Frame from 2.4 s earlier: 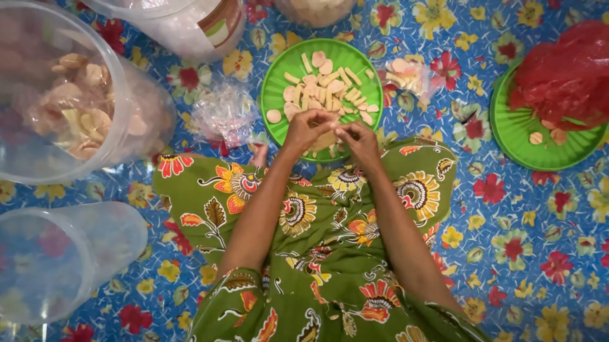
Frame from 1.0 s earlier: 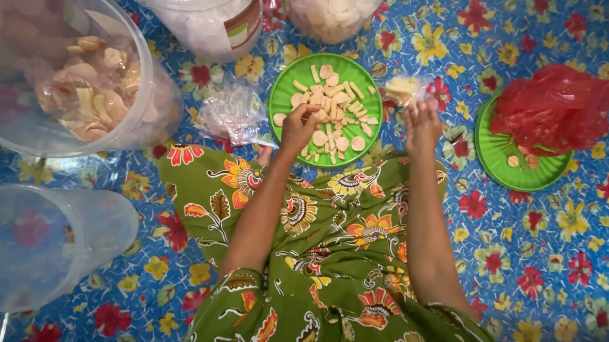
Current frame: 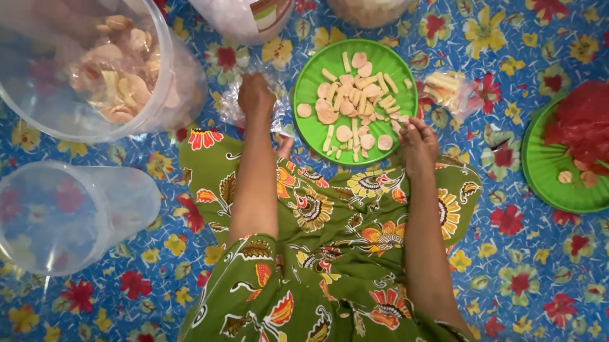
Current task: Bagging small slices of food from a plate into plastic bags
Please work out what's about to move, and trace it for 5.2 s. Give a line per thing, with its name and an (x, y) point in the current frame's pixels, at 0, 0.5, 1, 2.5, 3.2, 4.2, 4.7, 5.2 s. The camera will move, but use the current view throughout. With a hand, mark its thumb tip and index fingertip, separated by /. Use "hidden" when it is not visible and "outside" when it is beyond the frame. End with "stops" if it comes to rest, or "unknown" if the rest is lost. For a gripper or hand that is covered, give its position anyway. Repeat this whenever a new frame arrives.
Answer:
small clear plastic bag: hidden hidden (254, 60) (342, 87) (369, 128) (362, 123) (363, 137) (362, 136)
left hand: (263, 94)/(262, 85) (262, 95)/(258, 85) (252, 71)/(250, 68) (335, 83)/(335, 79) (355, 137)/(370, 125) (347, 111)/(348, 100) (363, 130)/(361, 127) (367, 139)/(360, 136)
right hand: (411, 126)/(414, 119) (412, 127)/(415, 121) (413, 132)/(416, 124) (375, 134)/(376, 126) (382, 140)/(383, 136) (373, 136)/(375, 133) (362, 136)/(366, 136) (370, 143)/(364, 139)

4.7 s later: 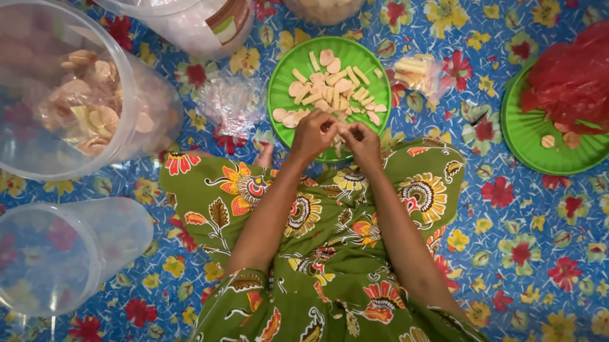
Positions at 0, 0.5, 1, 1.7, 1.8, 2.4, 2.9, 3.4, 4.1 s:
small clear plastic bag: (339, 133) (337, 132) (338, 130) (319, 101) (320, 101) (332, 117) (334, 121) (336, 130) (318, 100)
pale yellow food stick: hidden hidden hidden hidden hidden (349, 122) (347, 126) (338, 132) hidden
left hand: (338, 125)/(336, 123) (342, 134)/(335, 133) (332, 135)/(332, 120) (317, 109)/(311, 100) (319, 110)/(313, 102) (325, 120)/(323, 110) (326, 126)/(325, 116) (333, 136)/(333, 122) (317, 109)/(312, 96)
right hand: (337, 132)/(342, 131) (347, 137)/(339, 135) (349, 143)/(343, 136) (332, 142)/(336, 133) (333, 141)/(337, 132) (356, 131)/(359, 125) (355, 134)/(359, 129) (349, 138)/(348, 132) (359, 113)/(358, 107)

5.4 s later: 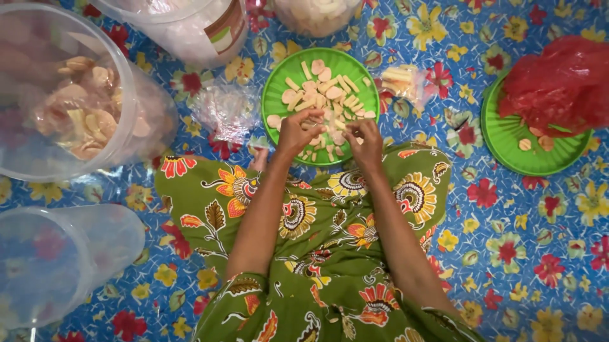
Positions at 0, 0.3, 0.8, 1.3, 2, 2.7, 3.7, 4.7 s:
small clear plastic bag: (330, 122) (331, 126) (333, 132) (330, 124) (304, 97) (324, 114) (335, 129) (333, 128)
pale yellow food stick: (341, 124) (339, 131) (329, 131) (327, 125) hidden hidden hidden hidden
left hand: (324, 130)/(322, 110) (326, 135)/(325, 115) (333, 140)/(333, 119) (330, 132)/(324, 95) (298, 101)/(287, 85) (316, 113)/(311, 96) (331, 136)/(331, 120) (331, 127)/(332, 116)
right hand: (343, 133)/(347, 125) (342, 137)/(345, 129) (345, 136)/(351, 117) (337, 132)/(352, 111) (322, 104)/(320, 91) (348, 118)/(353, 110) (345, 130)/(348, 124) (338, 128)/(344, 120)

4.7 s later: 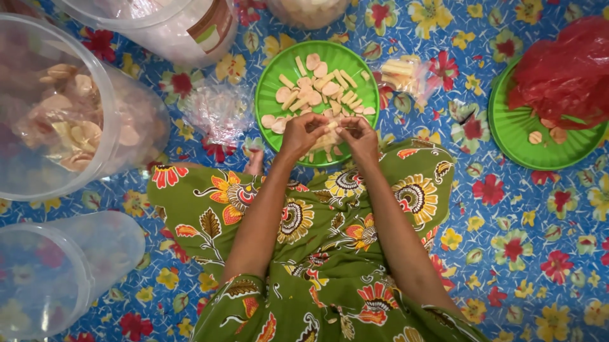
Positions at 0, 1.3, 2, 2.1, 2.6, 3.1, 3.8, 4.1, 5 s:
small clear plastic bag: (329, 133) (327, 142) (320, 137) (322, 131) (410, 64) (408, 74) stops
left hand: (328, 131)/(329, 119) (327, 133)/(326, 128) (316, 119)/(318, 124) (313, 109)/(317, 109) (312, 113)/(315, 104) (294, 108)/(297, 99) (231, 105)/(228, 99) (224, 97)/(224, 98) (217, 67)/(225, 75)
right hand: (335, 132)/(342, 122) (329, 144)/(331, 138) (334, 133)/(335, 134) (335, 132)/(337, 132) (425, 78)/(430, 73) (360, 127)/(363, 117) (359, 127)/(359, 118) (358, 127)/(359, 118) (349, 128)/(347, 121)

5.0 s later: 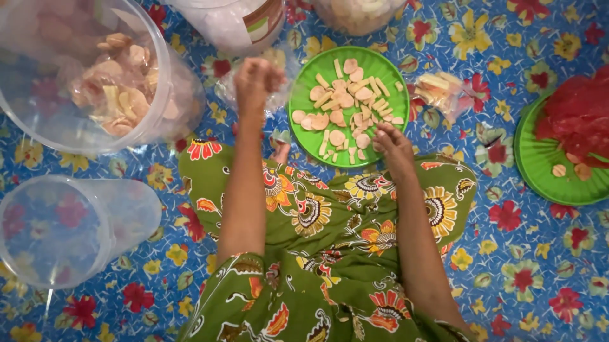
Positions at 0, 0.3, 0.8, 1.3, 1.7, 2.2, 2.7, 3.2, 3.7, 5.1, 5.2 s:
small clear plastic bag: (278, 81) (343, 119) (359, 132) (353, 134) (358, 142) (357, 139) (353, 136) (356, 139) (358, 130) (352, 121) (353, 123)
left hand: (266, 57)/(270, 66) (326, 106)/(326, 107) (349, 134)/(341, 121) (346, 127)/(344, 110) (360, 139)/(357, 136) (358, 135)/(353, 135) (351, 140)/(352, 126) (356, 149)/(358, 128) (350, 135)/(351, 125) (344, 125)/(344, 113) (345, 129)/(346, 117)
right hand: (377, 135)/(376, 128) (360, 150)/(359, 135) (374, 140)/(374, 138) (364, 141)/(364, 141) (354, 144)/(358, 143) (360, 141)/(365, 138) (366, 149)/(361, 142) (369, 151)/(364, 144) (364, 142)/(362, 133) (363, 138)/(367, 128) (363, 139)/(367, 129)

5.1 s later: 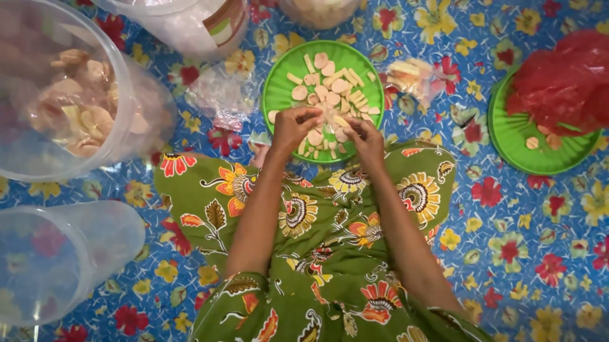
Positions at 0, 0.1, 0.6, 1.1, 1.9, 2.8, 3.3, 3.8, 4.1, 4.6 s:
small clear plastic bag: (329, 116) (331, 118) (336, 126) (339, 123) (301, 89) (326, 117) (327, 119) (329, 117) stops
pale yellow food stick: (341, 122) (341, 123) (337, 131) (330, 129) hidden (313, 115) stops
left hand: (322, 121)/(321, 108) (323, 124)/(323, 112) (329, 135)/(332, 120) (334, 138)/(339, 123) (291, 91)/(287, 81) (320, 120)/(325, 104) (321, 121)/(325, 105) (323, 119)/(328, 103) (322, 120)/(327, 101) (328, 122)/(323, 91)
right hand: (343, 132)/(346, 121) (343, 133)/(346, 122) (341, 138)/(342, 125) (337, 139)/(345, 126) (329, 117)/(325, 108) (345, 129)/(351, 121) (348, 129)/(352, 121) (347, 129)/(352, 121) (344, 131)/(349, 121) (345, 124)/(351, 115)

